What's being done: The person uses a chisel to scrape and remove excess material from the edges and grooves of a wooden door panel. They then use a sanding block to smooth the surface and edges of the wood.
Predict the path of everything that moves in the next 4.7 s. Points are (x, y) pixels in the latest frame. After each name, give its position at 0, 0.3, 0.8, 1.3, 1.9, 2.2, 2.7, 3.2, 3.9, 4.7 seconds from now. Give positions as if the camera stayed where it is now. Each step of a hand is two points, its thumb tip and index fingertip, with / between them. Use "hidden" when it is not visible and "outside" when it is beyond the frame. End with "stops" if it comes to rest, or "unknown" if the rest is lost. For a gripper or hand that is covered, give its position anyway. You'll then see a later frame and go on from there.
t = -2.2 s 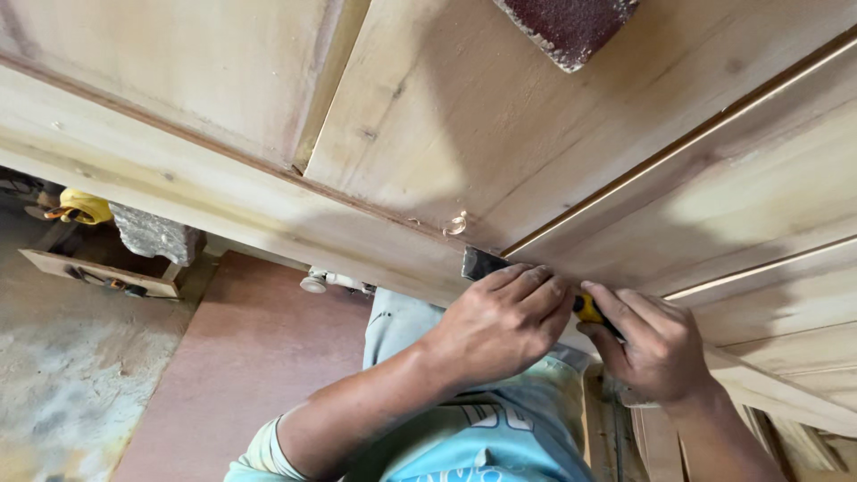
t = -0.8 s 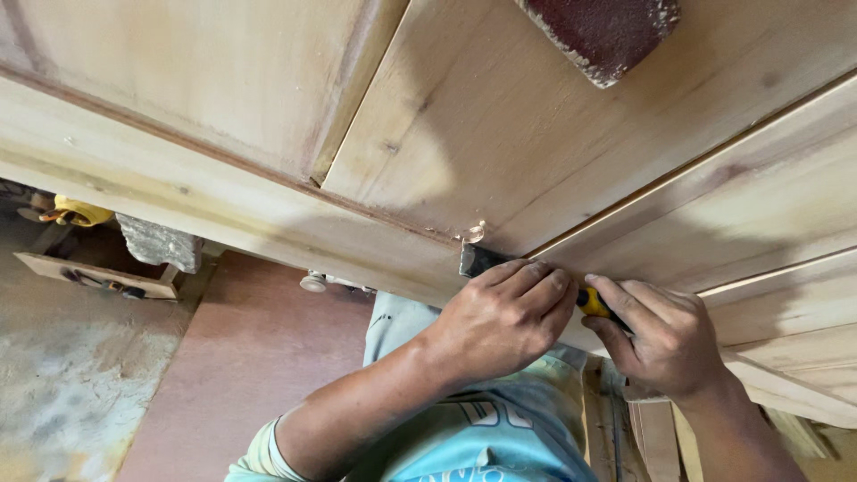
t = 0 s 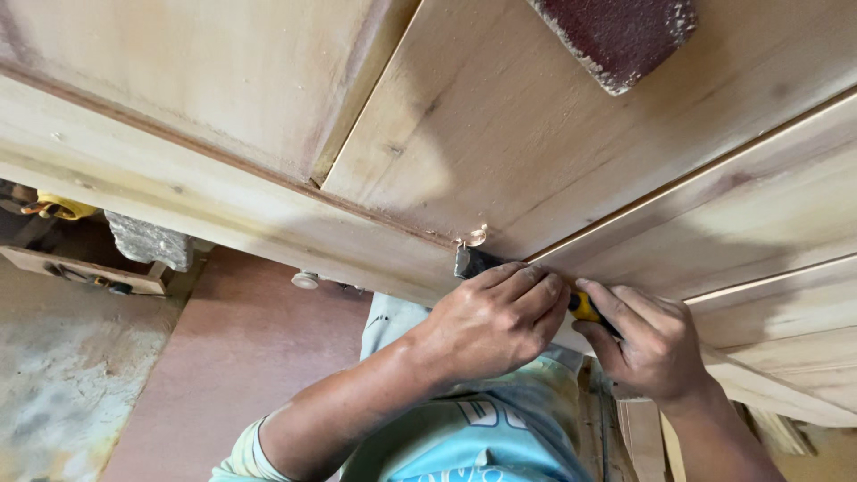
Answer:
chisel with yellow and black handle: (572, 300) (570, 298) (567, 298) (565, 294) (564, 293) (564, 292) (564, 286) (561, 287) stops
left hand: (542, 318)/(559, 285) (541, 318)/(558, 285) (541, 314)/(556, 282) (538, 315)/(553, 281) (537, 309)/(549, 277) (535, 309)/(548, 276) (533, 303)/(547, 272) (529, 302)/(546, 270) (529, 298)/(546, 265) (529, 293)/(549, 262)
right hand: (578, 321)/(585, 281) (577, 318)/(584, 279) (574, 317)/(580, 278) (571, 316)/(579, 275) (571, 314)/(579, 273) (569, 312)/(578, 271) (572, 311)/(578, 268) (568, 308)/(576, 266) stops

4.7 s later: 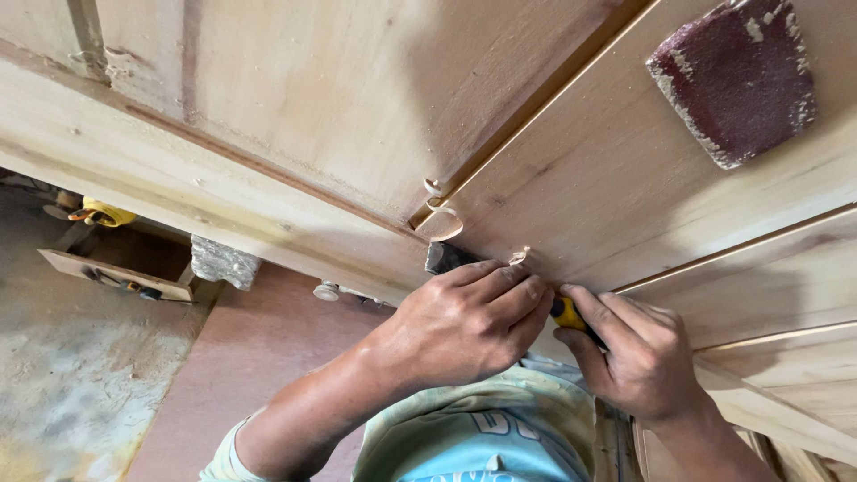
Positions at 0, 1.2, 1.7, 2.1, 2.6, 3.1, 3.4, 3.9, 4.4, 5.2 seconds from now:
chisel with yellow and black handle: (554, 307) (544, 290) (604, 292) (601, 300) (647, 280) (638, 256) (671, 196) (600, 182) (532, 223) (510, 177)
long curled wood shaving: (442, 209) (442, 209) (442, 209) (442, 209) (442, 209) (386, 192) (417, 231) stops
left hand: (523, 320)/(544, 289) (407, 230)/(414, 215) (404, 210)/(389, 214) (378, 204)/(374, 205) (400, 230)/(379, 199) (390, 256)/(385, 230) (349, 275)/(343, 259) (552, 256)/(563, 189) (525, 252)/(518, 208) (434, 257)/(423, 252)
right hand: (563, 326)/(572, 284) (556, 318)/(565, 275) (631, 328)/(632, 277) (659, 342)/(652, 288) (747, 288)/(769, 235) (801, 291)/(800, 230) outside/(846, 158) outside/(774, 109) (607, 230)/(566, 174) (537, 182)/(566, 157)

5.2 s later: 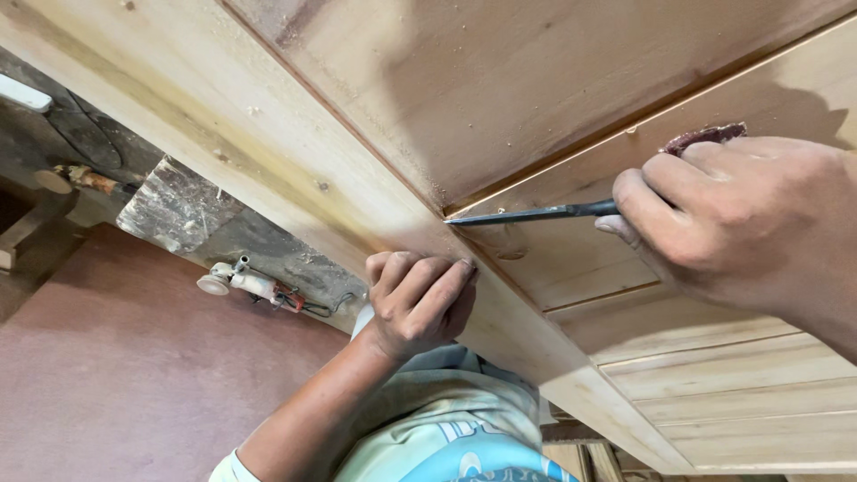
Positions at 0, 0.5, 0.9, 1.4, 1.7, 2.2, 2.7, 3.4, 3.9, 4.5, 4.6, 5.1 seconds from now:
chisel with yellow and black handle: (609, 208) (603, 202) (593, 196) (666, 225) (649, 230) (647, 234) (684, 200) (662, 184) stops
dark red sandpaper piece: (703, 139) (703, 139) (703, 139) (703, 139) (703, 139) (703, 139) (703, 139) (721, 128) (539, 272) (504, 248) (529, 273) (522, 270)
long curled wood shaving: (487, 242) (487, 242) (487, 242) (487, 242) (484, 227) (524, 301) hidden hidden hidden hidden hidden hidden
left hand: (464, 269)/(468, 262) (462, 265)/(469, 260) (458, 266)/(466, 260) (476, 254)/(462, 233) (470, 242)/(467, 237) (511, 326)/(509, 327) (495, 243)/(489, 224) (447, 320)/(442, 294) (395, 227)/(391, 204) (216, 56)/outside (220, 58)/outside (226, 61)/outside
right hand: (620, 215)/(658, 199) (610, 211)/(668, 209) (605, 209)/(663, 200) (669, 234)/(693, 215) (647, 238)/(664, 228) (650, 247)/(675, 231) (679, 211)/(727, 203) (724, 169)/(774, 170) (556, 288)/(564, 279) (508, 262)/(533, 278) (515, 273)/(542, 289) (497, 258)/(524, 279)

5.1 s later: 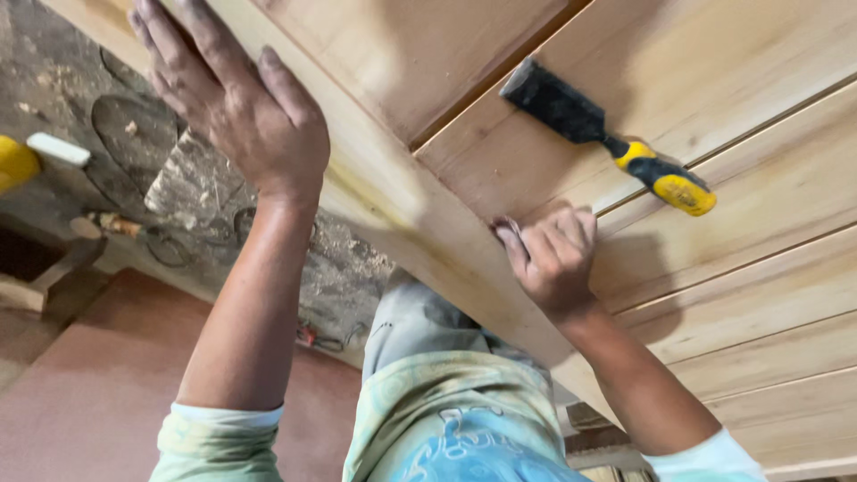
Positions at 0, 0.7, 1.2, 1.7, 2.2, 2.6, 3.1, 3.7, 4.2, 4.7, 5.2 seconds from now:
dark red sandpaper piece: (506, 228) (433, 175) (428, 170) (426, 170) (401, 140) (402, 147) (436, 177) (464, 209) (447, 177) (477, 226) (489, 241)
left hand: (258, 50)/outside (253, 50)/outside (251, 52)/outside (254, 50)/outside (252, 49)/outside (248, 40)/outside (247, 49)/outside (245, 42)/outside (246, 49)/outside (237, 30)/outside (224, 34)/outside
right hand: (483, 216)/(507, 233) (441, 195)/(445, 171) (436, 182)/(430, 155) (435, 178)/(423, 152) (431, 175)/(421, 150) (438, 183)/(427, 159) (439, 176)/(427, 158) (481, 225)/(482, 214) (462, 198)/(482, 210) (486, 239)/(492, 215) (488, 246)/(481, 225)

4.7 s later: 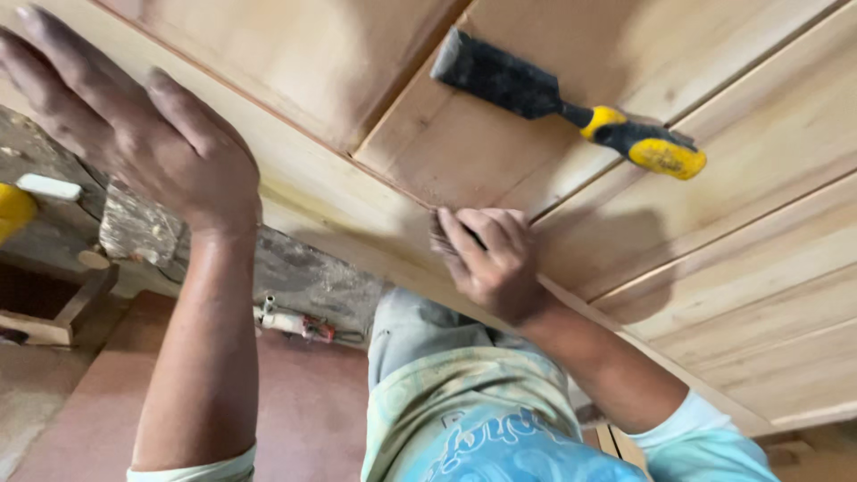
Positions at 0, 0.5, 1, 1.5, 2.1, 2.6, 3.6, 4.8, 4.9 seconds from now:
dark red sandpaper piece: (441, 233) (453, 246) (440, 237) (348, 184) (382, 231) (373, 213) (276, 136) (416, 262) (327, 185)
left hand: (155, 73)/(43, 15) (143, 80)/(27, 35) (183, 83)/(69, 41) (201, 111)/(81, 70) (190, 113)/(67, 68) (180, 115)/(50, 71) (172, 115)/(29, 69) (170, 107)/(28, 60) (166, 105)/(35, 61)
right hand: (454, 243)/(455, 220) (453, 251)/(442, 233) (439, 235)/(427, 221) (354, 188)/(343, 175) (375, 226)/(370, 218) (379, 210)/(363, 197) (288, 146)/(287, 139) (394, 224)/(382, 217) (336, 187)/(330, 180)

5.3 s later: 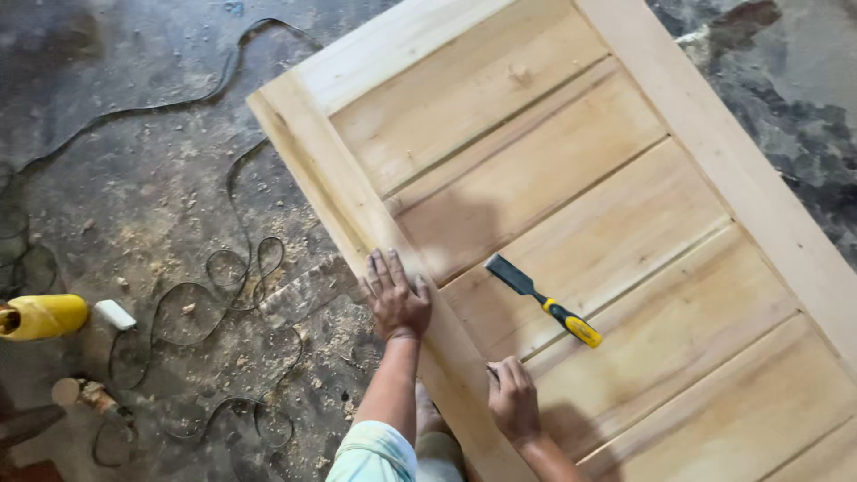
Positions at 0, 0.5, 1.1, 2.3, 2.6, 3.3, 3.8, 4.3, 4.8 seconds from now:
dark red sandpaper piece: (491, 372) (492, 374) (477, 354) (428, 294) (470, 354) (431, 302) (449, 322) (451, 334) (473, 378)
left hand: (415, 275)/(385, 246) (415, 277)/(384, 248) (410, 275)/(380, 247) (406, 273)/(374, 244) (406, 272)/(374, 240) (401, 270)/(368, 239) (407, 276)/(377, 248) (407, 284)/(381, 252) (406, 290)/(380, 262)
right hand: (486, 363)/(485, 358) (489, 368)/(488, 361) (474, 349)/(473, 345) (435, 300)/(434, 297) (464, 346)/(463, 341) (434, 304)/(433, 300) (454, 325)/(453, 319) (456, 339)/(456, 334) (477, 386)/(478, 377)

